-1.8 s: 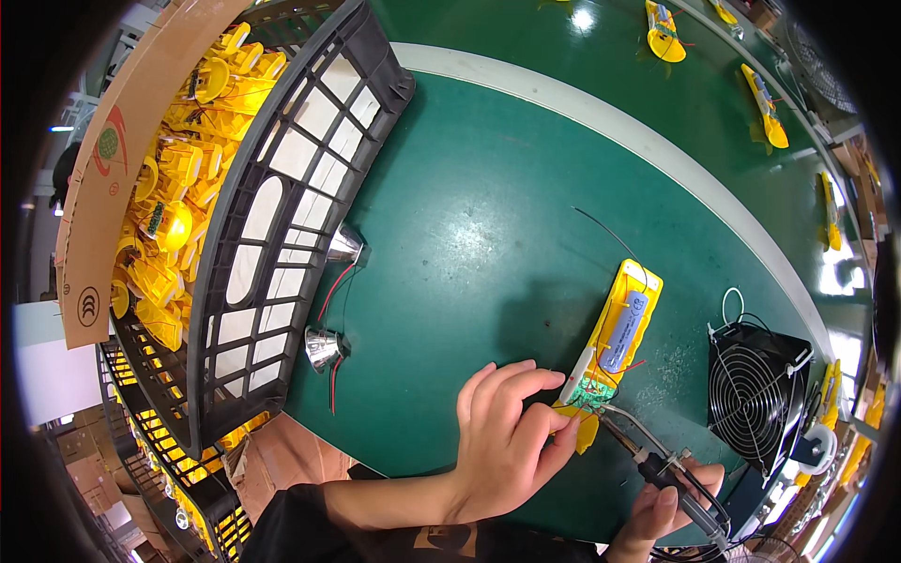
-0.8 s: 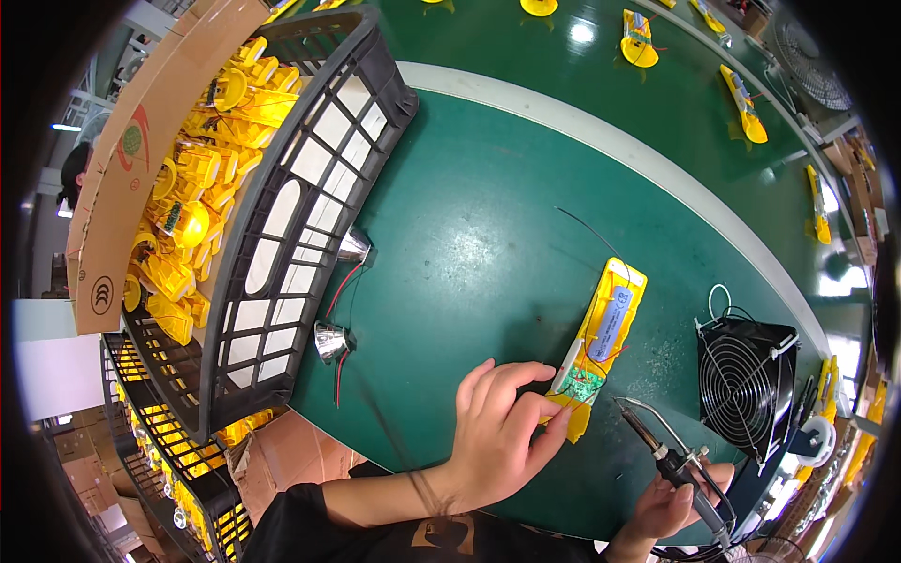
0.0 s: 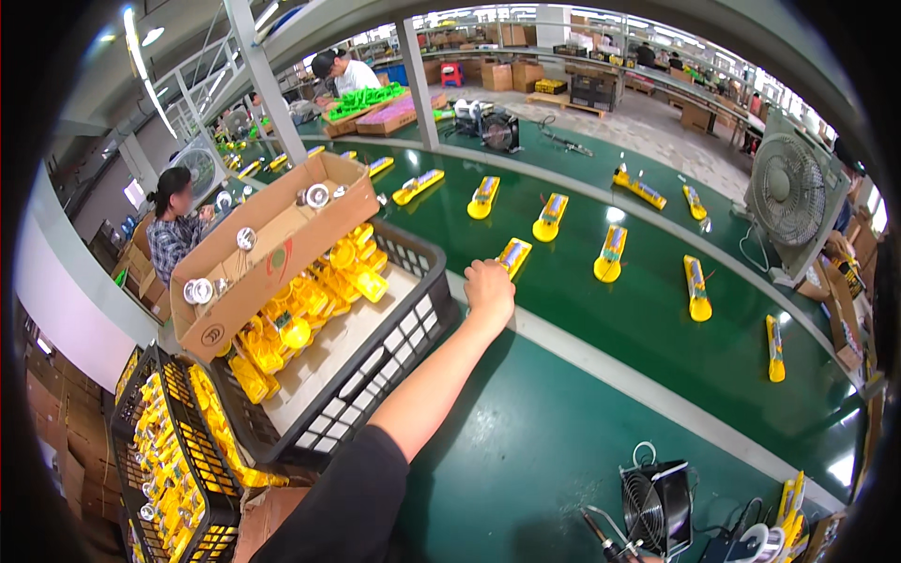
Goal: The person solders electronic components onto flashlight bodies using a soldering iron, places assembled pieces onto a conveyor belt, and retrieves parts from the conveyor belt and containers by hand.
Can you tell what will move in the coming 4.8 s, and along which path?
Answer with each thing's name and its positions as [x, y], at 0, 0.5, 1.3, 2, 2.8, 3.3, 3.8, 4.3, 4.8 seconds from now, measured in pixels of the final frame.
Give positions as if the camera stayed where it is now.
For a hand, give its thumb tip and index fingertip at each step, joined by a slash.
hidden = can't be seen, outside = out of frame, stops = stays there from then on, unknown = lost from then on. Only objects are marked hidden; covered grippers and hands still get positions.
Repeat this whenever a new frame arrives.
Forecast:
soldering iron: [611, 548] [612, 549] [613, 553] outside outside outside outside outside outside
yellow flashlight body: [511, 259] [504, 218] [504, 218] [504, 218] [504, 218] [504, 218] [504, 218] [504, 218] hidden
yellow flashlight body: [483, 197] [489, 183] [529, 397] [498, 504] stops
silver reflector with wires: [373, 442] [373, 442] [373, 442] [373, 442] [384, 460] [446, 484] [444, 502] stops
left hand: [508, 284]/[491, 273] [509, 191]/[489, 187] [521, 434]/[495, 404] [360, 467]/[354, 461] [371, 472]/[372, 464] [454, 511]/[455, 508] [459, 526]/[457, 522] stops
right hand: [629, 562]/[628, 557] outside outside outside outside outside outside outside outside

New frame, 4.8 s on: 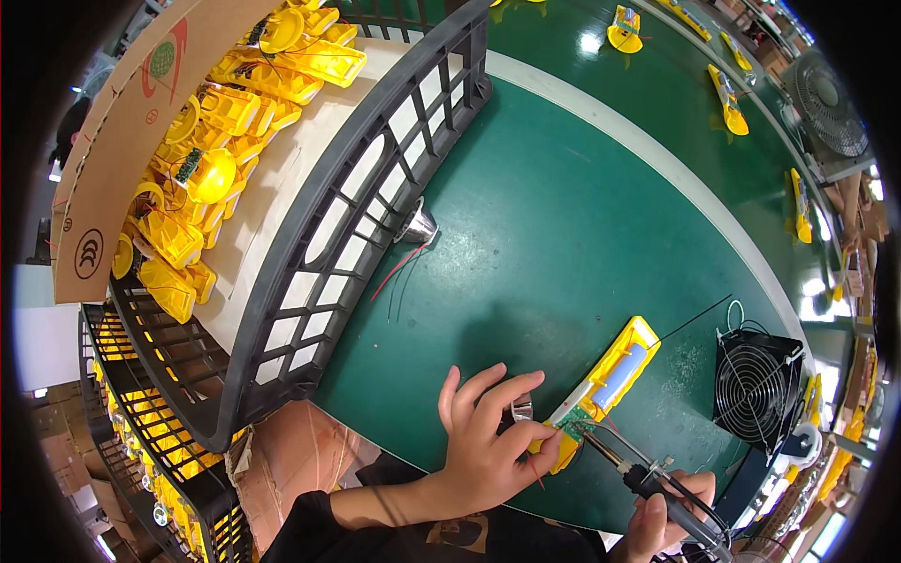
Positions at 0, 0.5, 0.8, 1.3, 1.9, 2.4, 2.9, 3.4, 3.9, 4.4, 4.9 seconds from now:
soldering iron: [648, 483] [647, 482] [652, 487] [687, 522] [676, 520] [660, 504] [649, 492] [647, 490] [646, 490] [694, 500] [716, 482]
yellow flashlight body: [600, 391] [602, 391] [601, 392] [599, 393] [599, 393] [601, 390] [603, 388] [603, 388] [603, 387] [601, 389] [614, 234]
right hand: [654, 494]/[667, 485] [654, 495]/[669, 484] [658, 498]/[675, 493] [703, 537]/[711, 520] [694, 533]/[698, 518] [681, 523]/[689, 507] [660, 504]/[679, 492] [657, 501]/[676, 492] [656, 503]/[675, 495] [713, 517]/[713, 510] [732, 496]/[721, 480]

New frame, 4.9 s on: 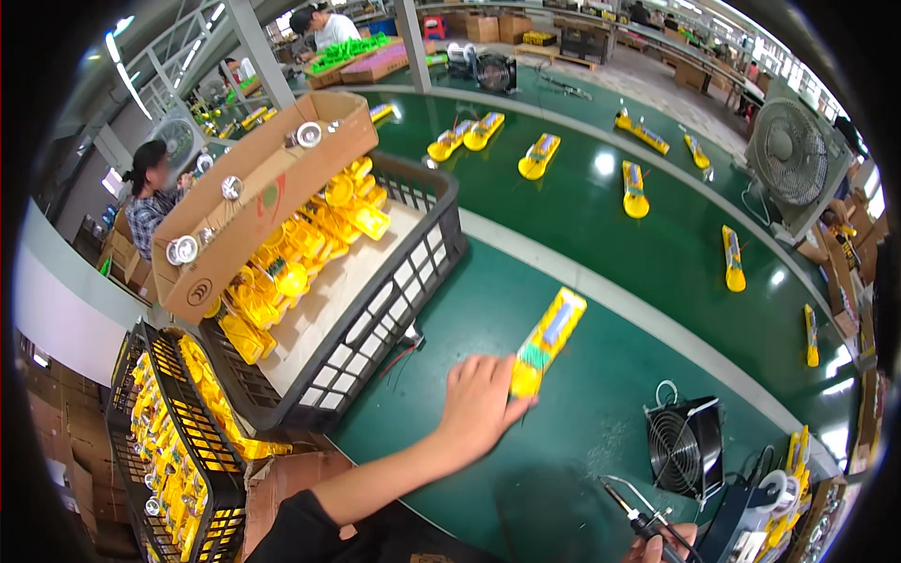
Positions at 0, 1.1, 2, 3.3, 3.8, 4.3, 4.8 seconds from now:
soldering iron: [646, 528] hidden hidden outside outside [614, 558] [614, 549]
yellow flashlight body: [546, 342] [543, 165] stops
yellow flashlight body: [484, 131] [495, 127] [501, 142] [519, 416] [518, 427] stops
yellow flashlight body: [538, 155] [538, 155] [524, 142] [549, 448] [548, 457] stops
silver reflector with wires: [414, 338] [414, 338] [414, 338] [414, 338] [414, 338] [419, 424] [440, 432]
left hand: [530, 399]/[516, 361] [495, 153]/[490, 146] [492, 161]/[491, 162] [509, 466]/[504, 454] [399, 388]/[392, 379] [407, 432]/[401, 434] [465, 461]/[461, 455]
right hand: [659, 536]/[658, 529] [645, 496]/[649, 500] [643, 511]/[650, 511] outside outside outside/[620, 561] [626, 561]/[635, 559]

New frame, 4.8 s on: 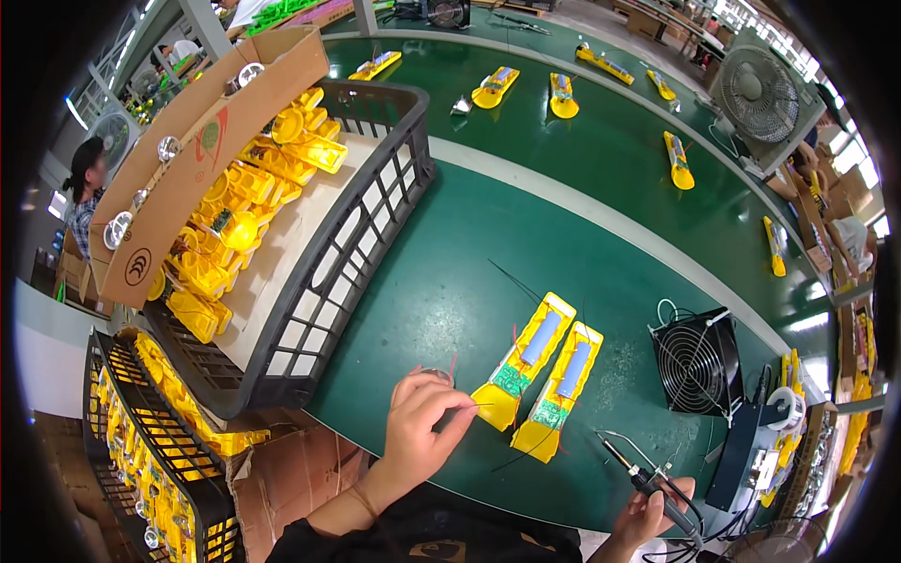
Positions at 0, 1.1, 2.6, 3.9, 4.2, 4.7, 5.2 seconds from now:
soldering iron: [646, 481] [583, 435] [638, 457] [587, 437] stops
silver reflector with wires: [435, 380] [447, 388] [433, 384] [453, 398] stops
left hand: [470, 410]/[465, 403] [492, 401]/[484, 397] [463, 390]/[433, 362] [490, 409]/[485, 407] unknown
right hand: [665, 491]/[667, 489] [597, 439]/[612, 438] [647, 466]/[655, 465] [602, 442]/[620, 438] [602, 441]/[621, 438] [607, 444]/[625, 443] [594, 449]/[620, 446]

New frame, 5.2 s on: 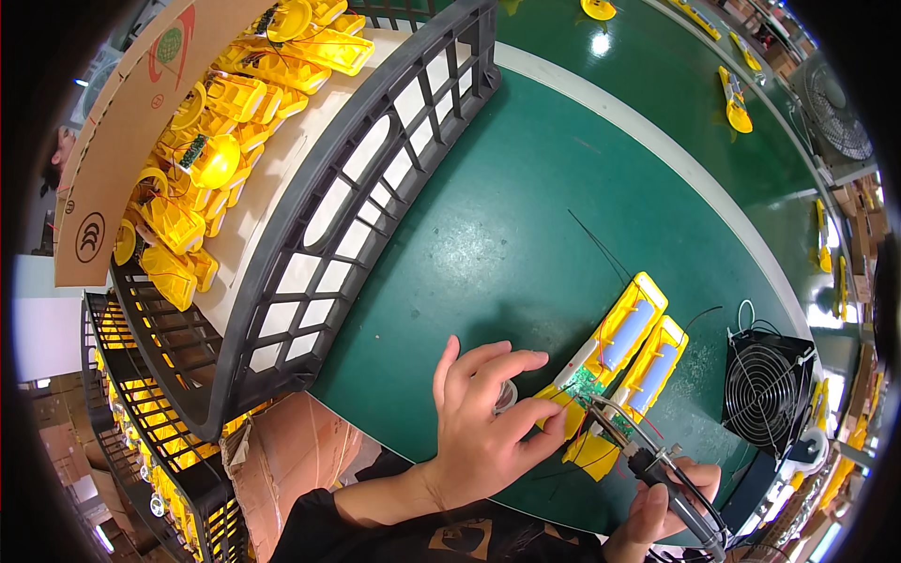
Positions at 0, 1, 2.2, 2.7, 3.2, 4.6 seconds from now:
soldering iron: [648, 466] [648, 468] [715, 492] [723, 464] hidden hidden
yellow flashlight body: [605, 349] hidden [610, 331] [619, 97] [598, 9] [598, 9]
yellow flashlight body: [598, 7] [598, 7] [598, 7] [598, 7] outside [563, 394]
silver reflector with wires: [504, 396] hidden hidden [545, 124] hidden outside
right hand: [659, 485]/[678, 476] [657, 488]/[678, 478] [727, 509]/[720, 496] [741, 495]/[727, 476] [709, 479]/[720, 472] [741, 477]/[734, 467]

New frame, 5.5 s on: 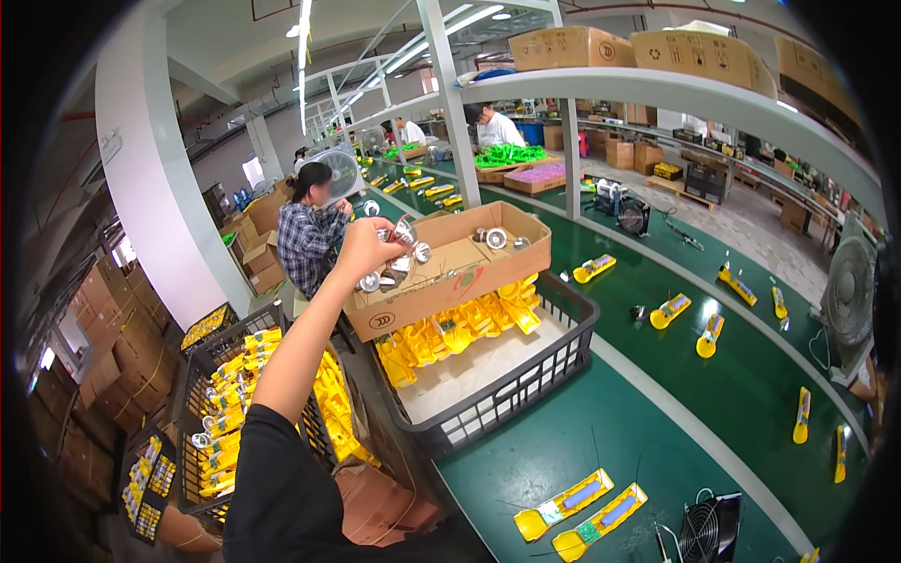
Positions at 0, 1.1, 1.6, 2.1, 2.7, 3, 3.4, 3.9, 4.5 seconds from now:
soldering iron: [663, 549] outside outside outside outside outside outside outside outside
bunch of silver reflectors: [396, 253] [539, 402] stops
silver reflector with wires: hidden hidden [563, 440] [507, 506] [540, 433] [524, 440] hidden hidden hidden
left hand: [407, 246]/[395, 238] [517, 440]/[524, 429] [557, 440]/[561, 434] [527, 490]/[529, 489] [521, 414]/[523, 410] [526, 438]/[530, 437] [531, 509]/[537, 503] [531, 524]/[533, 518] [530, 522]/[532, 516]

